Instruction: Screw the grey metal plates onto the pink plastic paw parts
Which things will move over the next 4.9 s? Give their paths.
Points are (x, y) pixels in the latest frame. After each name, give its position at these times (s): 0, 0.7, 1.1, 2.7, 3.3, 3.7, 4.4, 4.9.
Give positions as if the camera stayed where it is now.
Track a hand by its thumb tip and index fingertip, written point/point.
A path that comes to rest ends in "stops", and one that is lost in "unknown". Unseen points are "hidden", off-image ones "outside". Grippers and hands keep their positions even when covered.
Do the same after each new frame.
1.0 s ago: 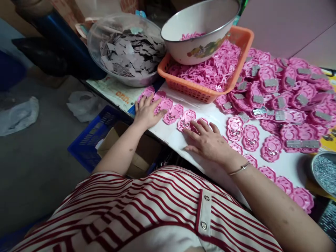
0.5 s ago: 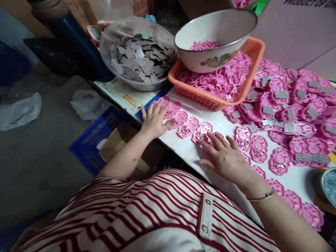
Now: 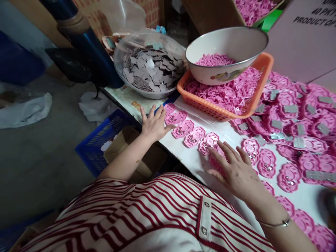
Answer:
bunch of grey metal plates: hidden hidden hidden (139, 43) (176, 127) (181, 127) (185, 129) (183, 129)
left hand: (174, 122)/(167, 109) (180, 82)/(185, 61) (183, 74)/(183, 63) (147, 41)/(143, 32) (177, 127)/(180, 120) (183, 126)/(184, 122) (188, 128)/(188, 126) (187, 126)/(186, 124)
right hand: (208, 168)/(210, 148) (261, 191)/(273, 168) (265, 192)/(271, 171) (211, 157)/(207, 147) (186, 121)/(186, 121) (194, 125)/(195, 131) (198, 131)/(199, 130) (195, 131)/(204, 132)

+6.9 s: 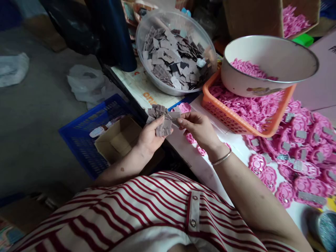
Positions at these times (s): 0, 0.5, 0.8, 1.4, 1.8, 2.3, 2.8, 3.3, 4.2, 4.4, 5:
bunch of grey metal plates: (160, 120) (169, 123) (166, 121) (162, 121) (161, 121) (157, 121) (161, 122) (167, 123) (173, 132) (175, 133) (184, 146)
grey metal plate: (175, 115) (185, 124) (191, 116) (192, 115) (190, 117) (189, 118) (188, 120) (185, 123) stops
grey metal plate: hidden hidden hidden hidden hidden hidden hidden (182, 130) (192, 138) stops
left hand: (164, 116)/(164, 113) (172, 119)/(172, 116) (168, 117)/(166, 115) (164, 117)/(163, 113) (163, 115)/(162, 112) (159, 117)/(158, 114) (163, 117)/(162, 115) (170, 119)/(169, 117) (178, 128)/(175, 127) (181, 129)/(177, 128) (196, 147)/(192, 140)
right hand: (174, 117)/(178, 120) (181, 117)/(184, 123) (192, 116)/(197, 120) (190, 121)/(189, 118) (197, 118)/(198, 118) (183, 111)/(184, 109) (190, 121)/(192, 121) (183, 125)/(185, 134) (203, 139)/(202, 137) (194, 138)/(199, 136) (198, 135)/(193, 133)

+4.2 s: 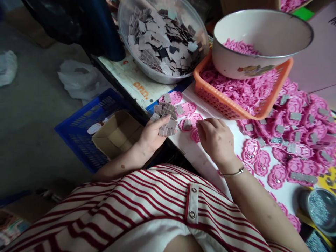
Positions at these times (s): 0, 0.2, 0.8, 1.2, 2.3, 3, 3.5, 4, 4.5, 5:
bunch of grey metal plates: (166, 120) (168, 120) (177, 132) (180, 134) (179, 127) (190, 141) (191, 144) (200, 154) (200, 156) (201, 163)
left hand: (171, 115)/(168, 114) (173, 116)/(171, 115) (188, 132)/(186, 126) (190, 132)/(188, 129) (186, 128)/(183, 125) (201, 142)/(196, 137) (201, 145)/(195, 140) (211, 158)/(206, 150) (211, 159)/(206, 152) (213, 166)/(209, 159)
right hand: (197, 125)/(196, 124) (188, 125)/(194, 123) (190, 120)/(186, 119) (194, 127)/(193, 125) (201, 128)/(199, 131) (207, 131)/(203, 136) (215, 141)/(213, 143) (214, 147)/(210, 153) (211, 147)/(210, 144) (216, 155)/(215, 153)

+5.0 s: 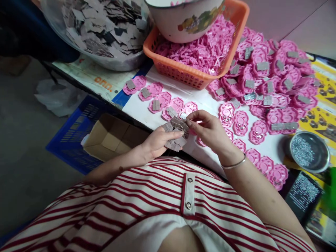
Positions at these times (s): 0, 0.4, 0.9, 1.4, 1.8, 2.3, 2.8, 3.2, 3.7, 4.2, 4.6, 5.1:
bunch of grey metal plates: (176, 133) (174, 133) (177, 135) (181, 140) (181, 138) (187, 144) (187, 146) (191, 153) (196, 149) (191, 146) (188, 142) (193, 146)
grey metal plate: (188, 122) (199, 123) (196, 130) stops
grey metal plate: hidden hidden hidden hidden (201, 130) hidden hidden hidden (207, 132) (200, 115) hidden hidden
left hand: (186, 132)/(184, 129) (183, 130)/(181, 129) (187, 135)/(184, 133) (192, 139)/(190, 133) (191, 137)/(188, 135) (196, 145)/(194, 140) (197, 148)/(193, 143) (204, 155)/(200, 148) (208, 149)/(204, 145) (203, 144)/(196, 142) (199, 140)/(192, 138) (205, 145)/(198, 143)
right hand: (185, 120)/(187, 120) (200, 118)/(200, 116) (197, 117)/(196, 118) (190, 129)/(194, 136) (208, 128)/(204, 130) (205, 133)/(203, 131) (203, 133)/(203, 132) (203, 139)/(203, 142) (221, 140)/(219, 142) (213, 117)/(204, 113) (203, 112)/(201, 117) (224, 144)/(231, 150)

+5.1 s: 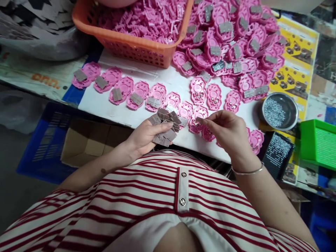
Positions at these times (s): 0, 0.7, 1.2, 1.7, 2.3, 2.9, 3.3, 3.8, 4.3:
bunch of grey metal plates: (165, 127) (172, 132) (179, 134) (188, 143) (189, 144) (190, 142) (192, 148) (198, 152) (201, 153)
grey metal plate: hidden hidden (201, 121) (207, 122) (197, 129) stops
left hand: (177, 123)/(171, 123) (184, 129)/(182, 124) (191, 131)/(187, 130) (201, 144)/(197, 133) (203, 144)/(198, 136) (203, 142)/(200, 136) (207, 148)/(203, 141) (214, 153)/(208, 144) (218, 155)/(213, 148)
right hand: (198, 118)/(207, 122) (184, 122)/(185, 126) (207, 118)/(205, 122) (213, 124)/(211, 113) (215, 135)/(216, 130) (215, 131)/(210, 132) (218, 127)/(213, 130) (234, 150)/(230, 146) (220, 156)/(213, 148)

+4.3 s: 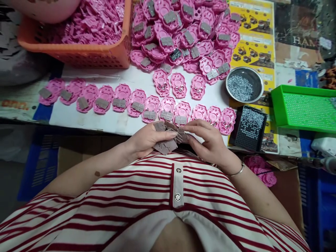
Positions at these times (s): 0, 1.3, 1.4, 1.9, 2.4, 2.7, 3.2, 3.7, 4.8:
bunch of grey metal plates: (167, 137) (170, 137) (171, 136) (170, 136) (177, 137) (178, 136) (176, 135) (178, 134) (180, 137)
grey metal plate: (182, 136) (197, 123) stops
grey metal plate: hidden hidden hidden (193, 125) (211, 126) hidden hidden hidden (203, 125)
grey metal plate: hidden hidden hidden hidden hidden hidden hidden (195, 127) (227, 130)
left hand: (181, 134)/(180, 130) (183, 135)/(182, 130) (183, 133)/(182, 128) (184, 133)/(182, 128) (189, 134)/(187, 131) (192, 131)/(187, 130) (190, 131)/(186, 130) (192, 130)/(187, 129) (195, 134)/(189, 132)
right hand: (187, 135)/(179, 129) (202, 117)/(201, 115) (198, 118)/(198, 118) (200, 122)/(198, 124) (216, 125)/(216, 122) (206, 127)/(204, 127) (187, 132)/(188, 136) (198, 126)/(194, 127) (225, 134)/(220, 131)

